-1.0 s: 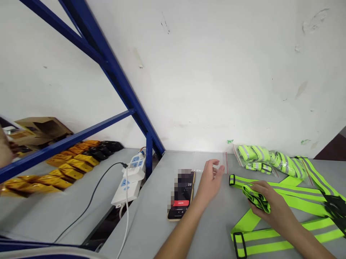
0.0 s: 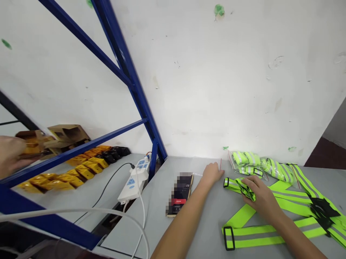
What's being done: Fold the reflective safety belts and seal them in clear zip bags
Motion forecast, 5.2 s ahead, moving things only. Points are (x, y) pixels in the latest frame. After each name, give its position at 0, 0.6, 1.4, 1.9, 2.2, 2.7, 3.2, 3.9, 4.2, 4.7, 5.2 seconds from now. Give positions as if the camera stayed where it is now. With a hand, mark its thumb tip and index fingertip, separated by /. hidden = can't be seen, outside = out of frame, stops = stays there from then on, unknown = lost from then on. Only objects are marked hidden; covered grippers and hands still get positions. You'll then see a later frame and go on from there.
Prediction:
folded neon reflective belt: (247, 189) (247, 193) (239, 190) (246, 192) (240, 193) (241, 191) (234, 189) (237, 193) (235, 195) stops
clear zip bag: (207, 167) (218, 166) (221, 164) (222, 169) (216, 171) (215, 172) (213, 176) (224, 160) (226, 167) (224, 166) (225, 161)
left hand: (220, 171)/(217, 167) (217, 181)/(221, 180) (223, 185)/(230, 182) (230, 190)/(229, 191) (228, 190)/(229, 193) (226, 187)/(227, 191) (240, 205)/(239, 208) (237, 192)/(236, 182) (241, 194)/(240, 185) (236, 188)/(236, 187) (230, 185)/(233, 185)
right hand: (246, 191)/(241, 182) (245, 195)/(242, 188) (240, 193)/(230, 190) (240, 194)/(242, 184) (239, 196)/(233, 186) (246, 192)/(235, 187) (246, 195)/(236, 181) (234, 197)/(235, 181) (241, 186)/(247, 181) (245, 183)/(244, 187) (248, 183)/(246, 188)

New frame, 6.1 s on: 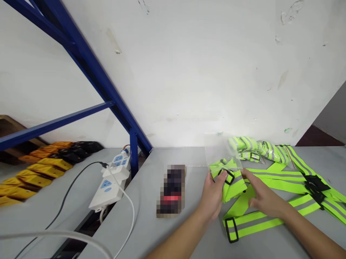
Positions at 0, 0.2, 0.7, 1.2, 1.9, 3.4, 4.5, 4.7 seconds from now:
folded neon reflective belt: (228, 180) (229, 180) (229, 179) (230, 179) (229, 176) (229, 182) (238, 171) (237, 171)
clear zip bag: (222, 154) (222, 155) (221, 155) (222, 156) (227, 155) (227, 161) (233, 162) (233, 163)
left hand: (227, 170)/(224, 165) (228, 172)/(223, 163) (230, 172)/(225, 165) (231, 173)/(226, 166) (234, 176)/(228, 169) (227, 171)/(228, 172) (229, 182)/(232, 187) (228, 181)/(227, 190)
right hand: (240, 197)/(237, 175) (229, 203)/(233, 174) (231, 193)/(233, 181) (235, 194)/(235, 175) (244, 183)/(238, 184) (228, 200)/(234, 179) (241, 183)/(247, 178) (240, 182)/(246, 179)

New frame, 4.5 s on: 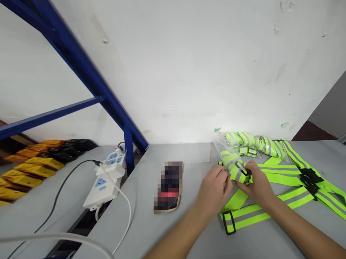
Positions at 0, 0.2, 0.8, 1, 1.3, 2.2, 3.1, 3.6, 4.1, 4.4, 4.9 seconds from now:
folded neon reflective belt: (235, 166) (234, 166) (229, 165) (228, 168) (232, 171) (238, 195) (230, 177) (229, 182) (223, 190) (220, 186) (224, 187)
clear zip bag: (230, 157) (230, 158) (227, 162) (228, 165) (232, 171) (240, 195) (230, 173) (228, 176) (223, 184) (220, 180) (224, 182)
left hand: (226, 177)/(229, 182) (225, 176)/(224, 185) (227, 179)/(222, 176) (223, 180)/(223, 167) (216, 184)/(222, 183) (234, 189)/(240, 176) (218, 164)/(224, 162) (224, 177)/(224, 159) (216, 172)/(227, 166) (202, 161)/(212, 158) (213, 165)/(209, 161)
right hand: (238, 177)/(243, 172) (237, 177)/(243, 174) (237, 177)/(238, 181) (234, 178)/(237, 184) (236, 192)/(231, 199) (250, 180)/(248, 181) (233, 183)/(244, 158) (221, 187)/(219, 177) (222, 188)/(221, 181) (233, 177)/(236, 170) (239, 166)/(241, 167)

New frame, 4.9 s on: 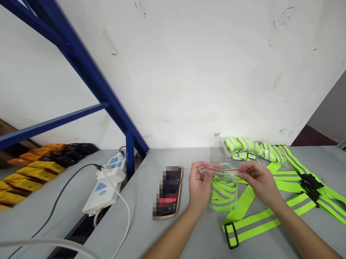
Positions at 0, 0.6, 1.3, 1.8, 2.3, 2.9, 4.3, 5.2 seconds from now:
folded neon reflective belt: (223, 193) (224, 192) (227, 187) (229, 187) (230, 187) (232, 192) stops
clear zip bag: (223, 188) (224, 187) (226, 181) (228, 183) (230, 184) (232, 189) stops
left hand: (212, 170)/(209, 166) (217, 166)/(209, 167) (231, 182)/(226, 170) (234, 185)/(230, 173) (236, 190)/(231, 170) (240, 197)/(232, 170) (232, 182)/(229, 183) (227, 176)/(226, 180)
right hand: (238, 172)/(240, 172) (236, 173)/(237, 176) (243, 162)/(241, 167) (247, 165)/(245, 169) (243, 170)/(240, 173) (239, 178)/(239, 180) (238, 181)/(240, 183) (240, 177)/(243, 181)

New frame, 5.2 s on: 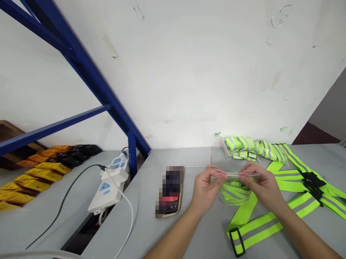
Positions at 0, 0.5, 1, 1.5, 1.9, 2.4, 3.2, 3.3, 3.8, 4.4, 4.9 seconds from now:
folded neon reflective belt: (234, 191) (234, 190) (237, 173) (265, 140) (269, 146) (254, 146) (268, 157) stops
clear zip bag: (234, 188) (234, 187) (241, 171) (265, 140) (269, 146) (254, 146) (270, 157) stops
neon reflective belt with black buckles: (306, 184) (306, 184) (306, 184) (306, 184) (306, 184) (306, 184) (306, 184) (306, 184) (317, 193) (312, 186) (307, 183)
left hand: (227, 175)/(226, 179) (219, 170)/(223, 172) (229, 178)/(214, 157) (242, 172)/(247, 158) (258, 151)/(265, 138) (242, 155)/(249, 141) (259, 212)/(260, 187) (257, 213)/(258, 188) (343, 189)/outside (302, 176)/(322, 176) (302, 177)/(318, 178)
right hand: (240, 176)/(243, 180) (242, 176)/(243, 178) (247, 163)/(243, 157) (271, 144)/(266, 146) (274, 155)/(276, 144) (264, 156)/(264, 137) (310, 198)/(312, 186) (310, 197)/(313, 187) (328, 194)/(321, 192) (330, 187)/(328, 188) (319, 178)/(320, 181)

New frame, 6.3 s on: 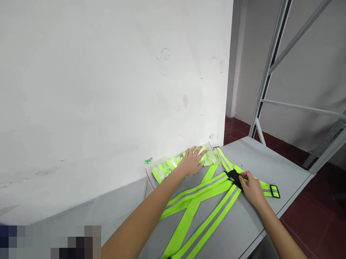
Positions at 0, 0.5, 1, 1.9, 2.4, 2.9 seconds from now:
folded neon reflective belt: (203, 156) (196, 154) stops
neon reflective belt with black buckles: (232, 178) (238, 177) (243, 182) (245, 182) (247, 197) (243, 207)
left hand: (201, 163)/(206, 150) (239, 178)/(239, 168) (249, 184)/(250, 174) (255, 175)/(249, 172) (257, 212)/(265, 198) (257, 234)/(256, 212)
right hand: (240, 176)/(240, 178) (250, 183)/(257, 178) (270, 179)/(271, 179) (277, 194)/(278, 192) (252, 183)/(258, 179) (239, 185)/(244, 186)

